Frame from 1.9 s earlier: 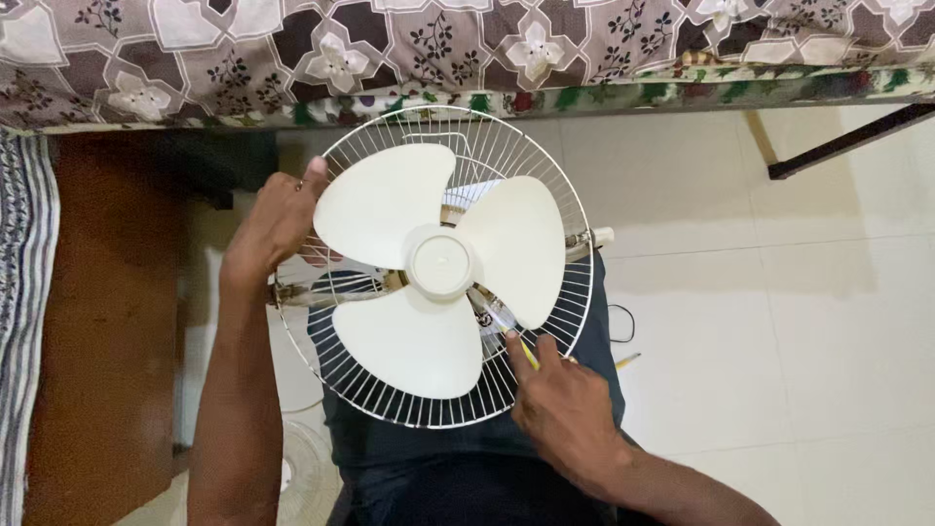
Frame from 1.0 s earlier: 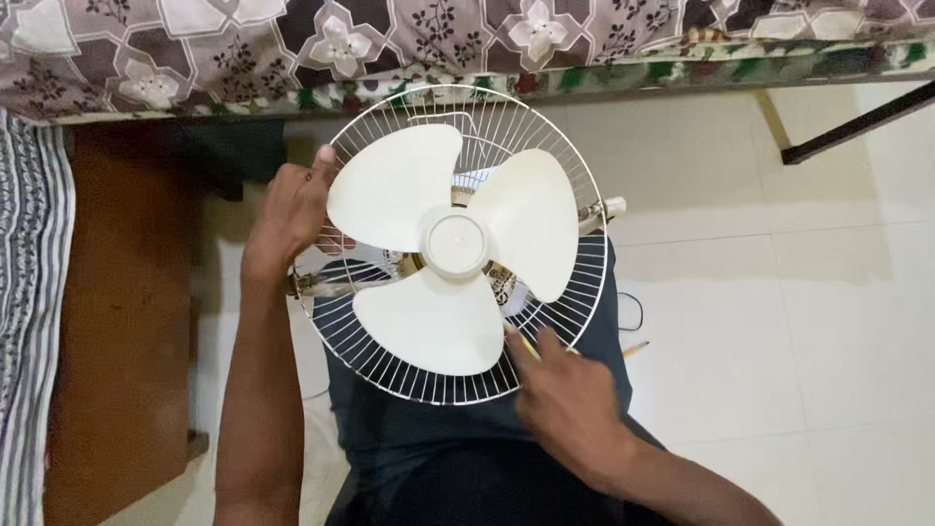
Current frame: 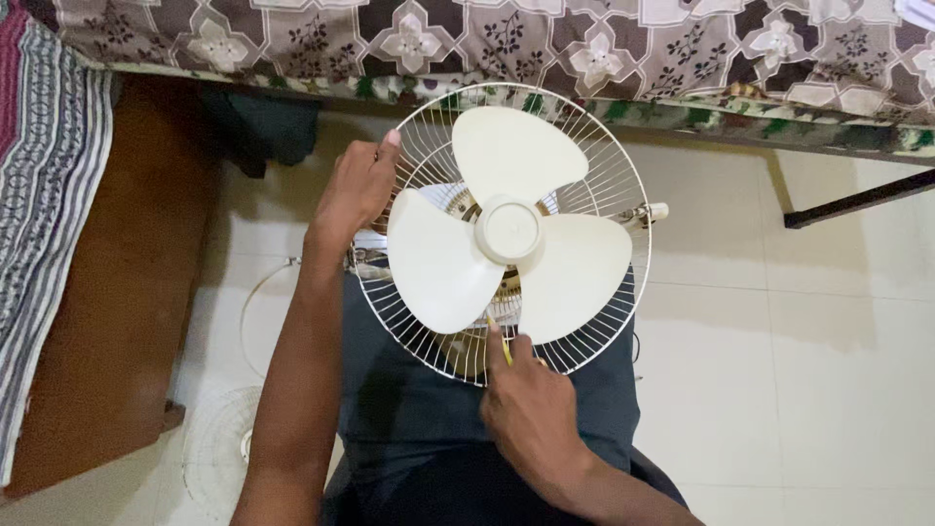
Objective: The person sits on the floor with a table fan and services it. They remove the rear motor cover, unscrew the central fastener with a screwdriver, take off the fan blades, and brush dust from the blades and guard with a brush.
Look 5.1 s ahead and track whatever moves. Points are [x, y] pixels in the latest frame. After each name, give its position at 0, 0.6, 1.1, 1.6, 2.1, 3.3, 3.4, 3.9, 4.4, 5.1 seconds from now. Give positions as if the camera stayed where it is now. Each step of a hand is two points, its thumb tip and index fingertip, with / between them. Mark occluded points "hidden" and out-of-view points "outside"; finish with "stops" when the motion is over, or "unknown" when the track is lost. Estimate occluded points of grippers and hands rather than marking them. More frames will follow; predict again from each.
white table fan with three blades and wire guard: [510, 231] [511, 231] [506, 242] [508, 239] [506, 246] [482, 244] [485, 249] [493, 247] [504, 242] [523, 245]
yellow and white toothbrush: [503, 342] [528, 335] [542, 353] [544, 339] [551, 364] [526, 346] [538, 370] [563, 344] [571, 344] [572, 318]
left hand: [395, 130]/[384, 173] [398, 128]/[386, 175] [400, 131]/[377, 182] [396, 135]/[381, 185] [396, 136]/[393, 188] [398, 133]/[394, 183] [399, 136]/[394, 183] [388, 140]/[381, 182] [398, 138]/[403, 182] [402, 154]/[410, 184]
right hand: [506, 386]/[502, 326] [535, 387]/[528, 329] [549, 401]/[537, 342] [552, 395]/[550, 334] [557, 412]/[546, 353] [534, 412]/[531, 349] [541, 423]/[537, 362] [566, 396]/[559, 333] [581, 396]/[572, 336] [579, 369]/[578, 315]

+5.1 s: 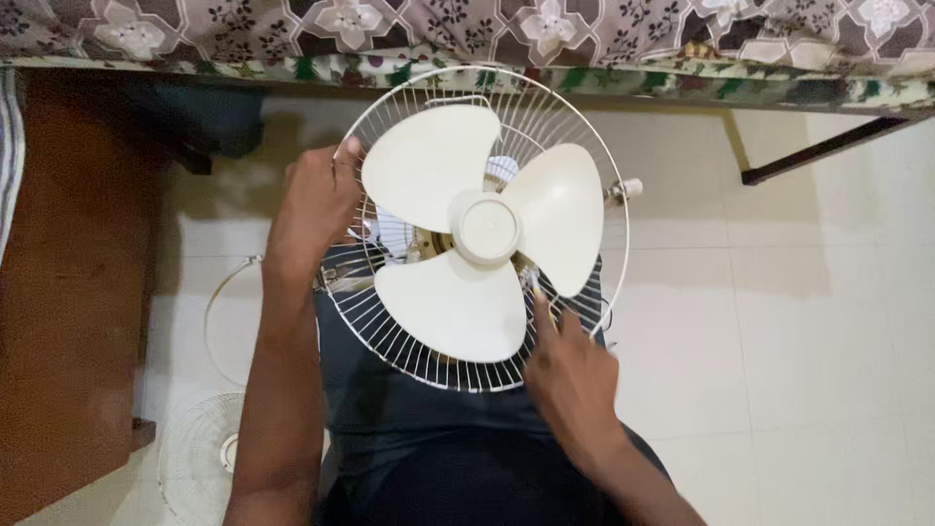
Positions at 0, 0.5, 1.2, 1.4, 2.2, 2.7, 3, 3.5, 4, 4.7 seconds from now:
white table fan with three blades and wire guard: [486, 229] [492, 234] [483, 215] [481, 214] [485, 221] [476, 214] [470, 209] [471, 209] [471, 205] [477, 213]
yellow and white toothbrush: [542, 300] [554, 321] [477, 349] [502, 341] [507, 340] [492, 351] [481, 319] [477, 340] [472, 304] [489, 331]
left hand: [348, 143]/[362, 174] [359, 146]/[364, 170] [335, 226]/[295, 175] [336, 221]/[340, 190] [380, 242]/[369, 239] [369, 243]/[362, 249] [394, 256]/[363, 248] [378, 239]/[362, 238] [377, 235]/[359, 230] [382, 240]/[365, 237]
right hand: [552, 350]/[548, 296] [567, 365]/[557, 315] [517, 399]/[485, 345] [534, 395]/[505, 339] [527, 395]/[510, 340] [502, 401]/[489, 341] [490, 382]/[482, 318] [492, 384]/[476, 321] [478, 369]/[469, 308] [495, 388]/[485, 315]

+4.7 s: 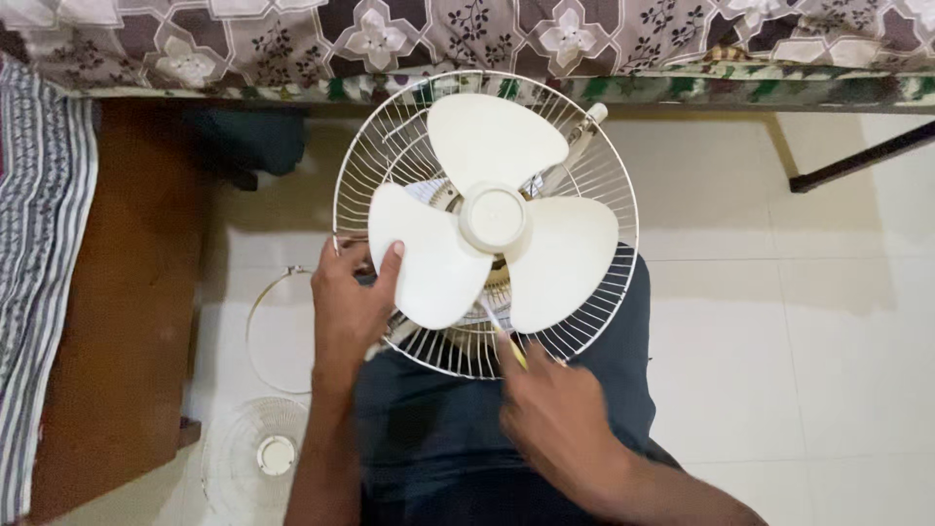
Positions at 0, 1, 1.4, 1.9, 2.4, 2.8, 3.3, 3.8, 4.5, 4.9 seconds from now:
yellow and white toothbrush: [504, 336] [566, 336] [639, 331] [563, 327] [542, 292] [549, 290] [552, 326] [538, 328] [561, 324] [559, 312]
left hand: [399, 245]/[385, 243] [394, 242]/[388, 238] [437, 246]/[408, 189] [485, 344]/[439, 243] [453, 332]/[454, 256] [448, 331]/[453, 253] [447, 331]/[455, 258] [447, 335]/[455, 259] [452, 341]/[460, 262] [461, 337]/[464, 260]
right hand: [510, 394]/[501, 320] [579, 359]/[581, 338] [653, 379]/[648, 348] [579, 372]/[569, 337] [550, 333]/[545, 296] [559, 341]/[554, 299] [559, 374]/[550, 327] [548, 373]/[540, 328] [572, 374]/[564, 325] [566, 348]/[561, 309]

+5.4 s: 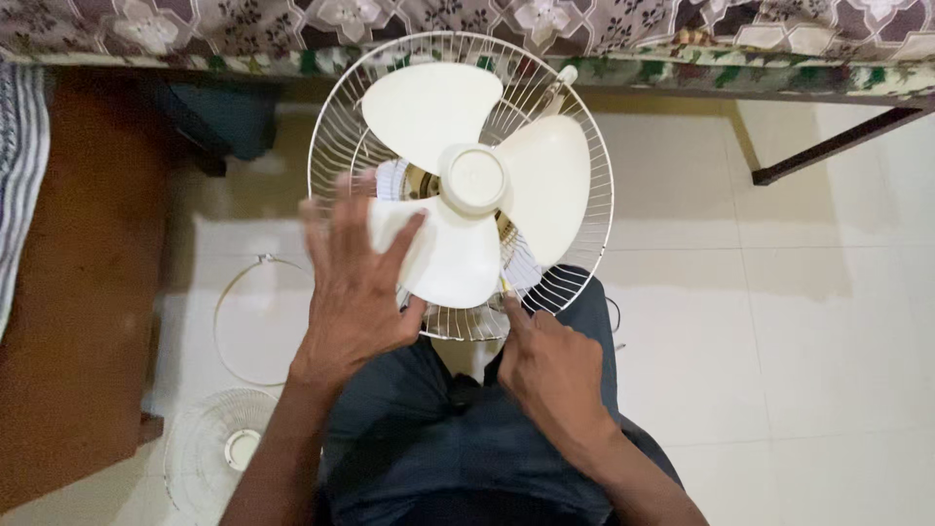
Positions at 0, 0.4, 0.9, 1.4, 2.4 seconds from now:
yellow and white toothbrush: [507, 289] [482, 296] [465, 275] [450, 286] [471, 332]
left hand: [422, 293]/[416, 214] [402, 258]/[327, 200] [372, 187]/[359, 197] [366, 183]/[360, 189] [363, 201]/[307, 173]
right hand: [518, 342]/[507, 299] [492, 349]/[485, 306] [470, 323]/[464, 283] [458, 329]/[450, 287] [492, 380]/[473, 335]

